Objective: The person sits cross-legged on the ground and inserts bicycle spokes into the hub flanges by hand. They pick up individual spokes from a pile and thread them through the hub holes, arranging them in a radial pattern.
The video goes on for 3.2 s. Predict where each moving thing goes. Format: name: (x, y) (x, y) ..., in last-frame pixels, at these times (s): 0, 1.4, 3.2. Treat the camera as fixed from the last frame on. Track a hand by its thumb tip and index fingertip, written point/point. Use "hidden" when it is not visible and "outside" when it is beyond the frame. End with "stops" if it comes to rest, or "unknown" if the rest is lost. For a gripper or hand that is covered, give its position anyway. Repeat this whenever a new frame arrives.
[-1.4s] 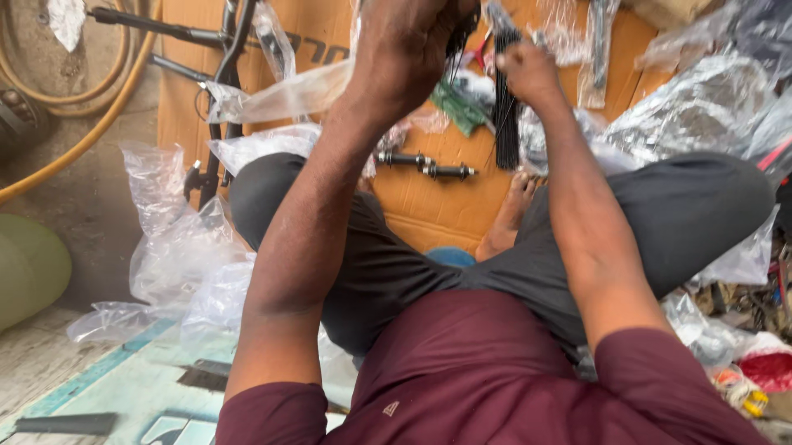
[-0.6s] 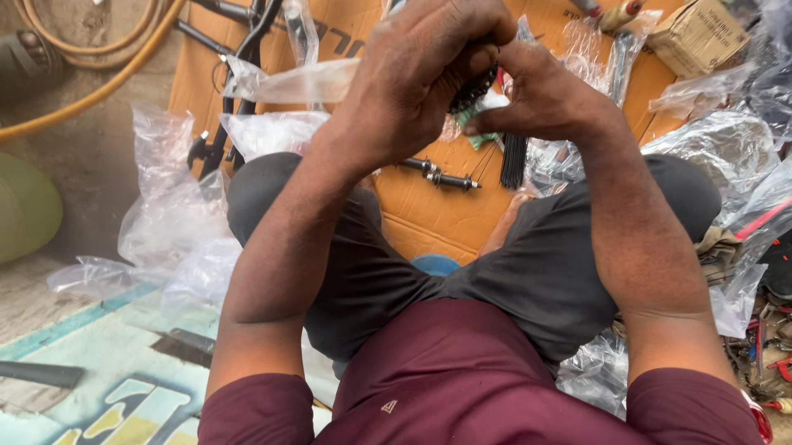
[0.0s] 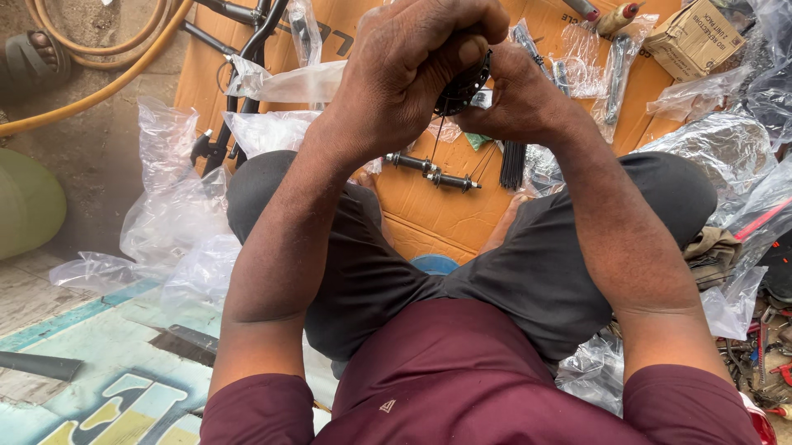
black bicycle hub with spokes: (463, 84) (514, 32) (560, 38)
left hand: (487, 45)/(492, 29) (506, 118)/(523, 48) (426, 31)/(427, 26)
right hand: (455, 112)/(449, 79) (521, 78)/(511, 41) (596, 56)/(587, 22)

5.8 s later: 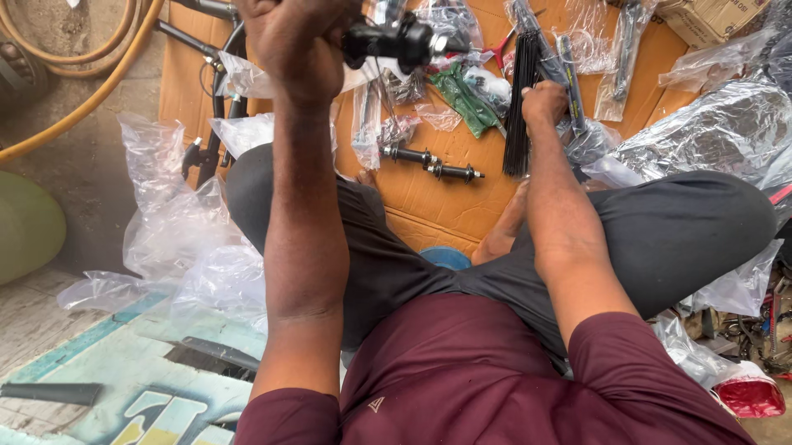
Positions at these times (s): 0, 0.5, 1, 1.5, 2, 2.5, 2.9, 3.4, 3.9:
black bicycle hub with spokes: (394, 42) (386, 51) (375, 67) (403, 95) (400, 108) (391, 107) (387, 102) (388, 103) (393, 58)
bunch of black spokes: hidden (565, 50) (526, 73) (647, 163) (583, 151) (580, 105) (572, 110) (523, 101) (519, 55)
left hand: outside/(335, 25) outside/(301, 18) outside/(283, 39) outside/(344, 8) (321, 15)/(342, 24) (319, 16)/(344, 32) (314, 18)/(341, 30) outside/(323, 14) outside
right hand: (522, 90)/(531, 92) (558, 54)/(556, 67) (524, 67)/(526, 75) (645, 175)/(651, 132) (568, 156)/(565, 117) (584, 119)/(585, 85) (572, 126)/(578, 87) (460, 93)/(461, 75) (624, 75)/(586, 43)

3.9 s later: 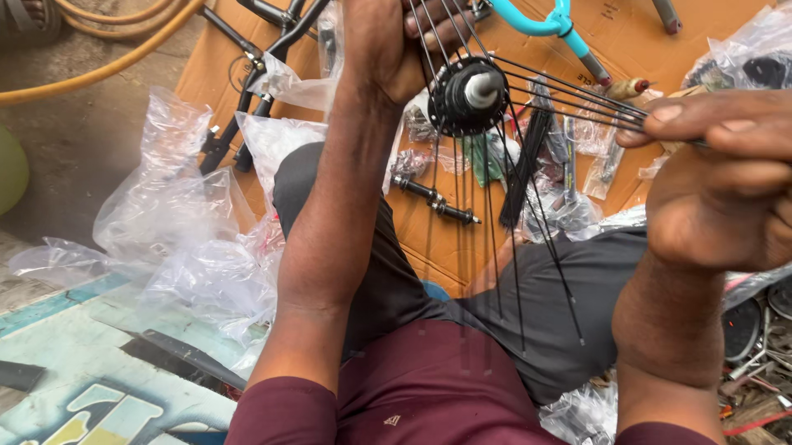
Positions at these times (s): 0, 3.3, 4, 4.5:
black bicycle hub with spokes: (469, 96) (491, 58) stops
bunch of black spokes: (643, 121) (694, 100) (699, 89) (708, 73)
left hand: outside/(403, 1) outside/(390, 17) outside/(395, 16) outside/(395, 10)
right hand: (746, 156)/(701, 125) (772, 111)/(712, 97) (747, 95)/(718, 76) (725, 76)/(713, 49)

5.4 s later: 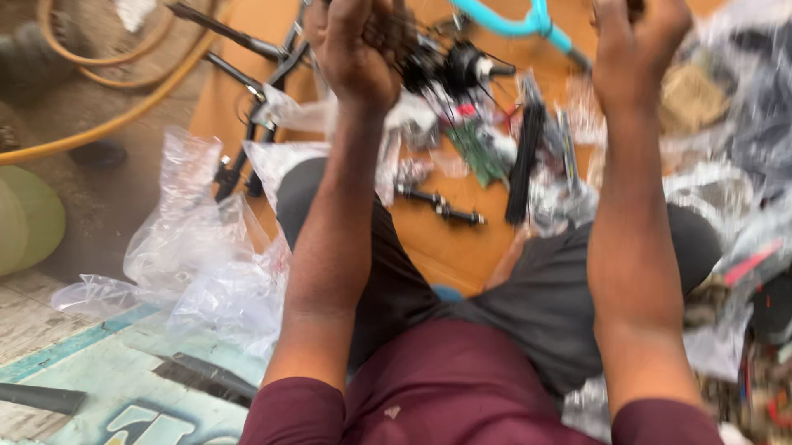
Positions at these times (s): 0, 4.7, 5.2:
black bicycle hub with spokes: (448, 68) hidden (476, 36)
bunch of black spokes: (631, 10) (625, 138) (622, 114)
right hand: (615, 6)/(609, 11) (594, 145)/(588, 108) (582, 111)/(576, 89)

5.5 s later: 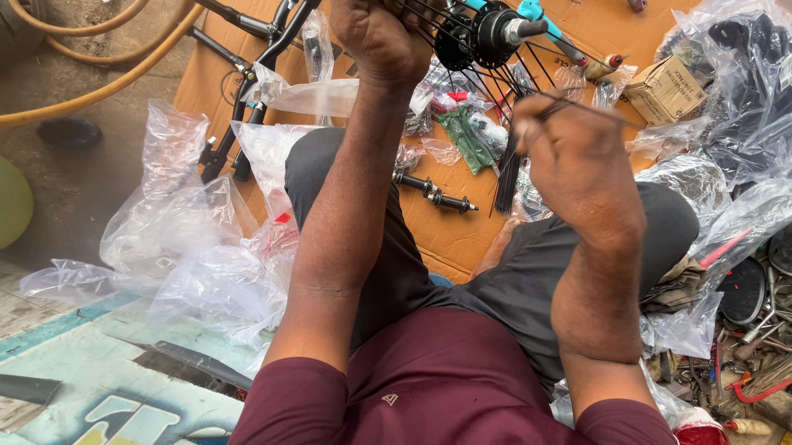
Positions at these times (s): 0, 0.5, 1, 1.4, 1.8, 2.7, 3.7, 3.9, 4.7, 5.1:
black bicycle hub with spokes: (479, 37) (477, 69) (484, 72) (485, 74) (489, 86) (487, 98) (488, 88) stops
bunch of black spokes: (575, 106) (614, 130) (665, 160) (657, 144) (654, 164) (644, 161) (629, 129) (627, 128) (658, 137) (672, 141)
left hand: outside/(389, 10) outside/(400, 20) outside/(420, 21) outside/(438, 16) outside/(451, 18) (446, 1)/(453, 29) outside/(422, 26) outside/(423, 26) outside/(413, 28) outside/(417, 29)
right hand: (518, 115)/(515, 122) (563, 202)/(554, 182) outside/(754, 191) (704, 184)/(700, 143) (627, 173)/(618, 133) (614, 168)/(589, 133) (572, 122)/(571, 89) (569, 122)/(567, 91) outside/(739, 135) (726, 168)/(696, 120)

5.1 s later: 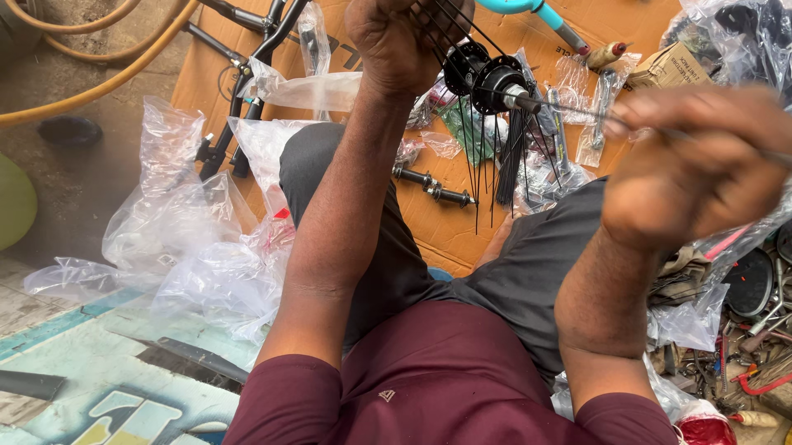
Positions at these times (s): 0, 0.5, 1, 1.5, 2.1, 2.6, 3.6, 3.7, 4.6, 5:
black bicycle hub with spokes: (486, 79) (491, 87) (492, 69) (479, 62) (470, 74) (481, 64) (482, 68) stops
bunch of black spokes: hidden hidden hidden (532, 115) (569, 109) (674, 54) (659, 119) (659, 118) (667, 107) (651, 100)
left hand: outside/(406, 22) outside/(416, 23) outside/(434, 27) outside outside/(393, 11) outside outside/(432, 9) outside/(433, 8) outside/(438, 10) outside/(428, 21)
right hand: (716, 156)/(687, 107) (631, 53)/(633, 50) (519, 134)/(534, 140) (523, 128)/(525, 133) (570, 114)/(565, 121) (714, 31)/(702, 38) (758, 166)/(715, 134) (757, 159)/(718, 132) (732, 127)/(694, 106) (703, 117)/(665, 96)

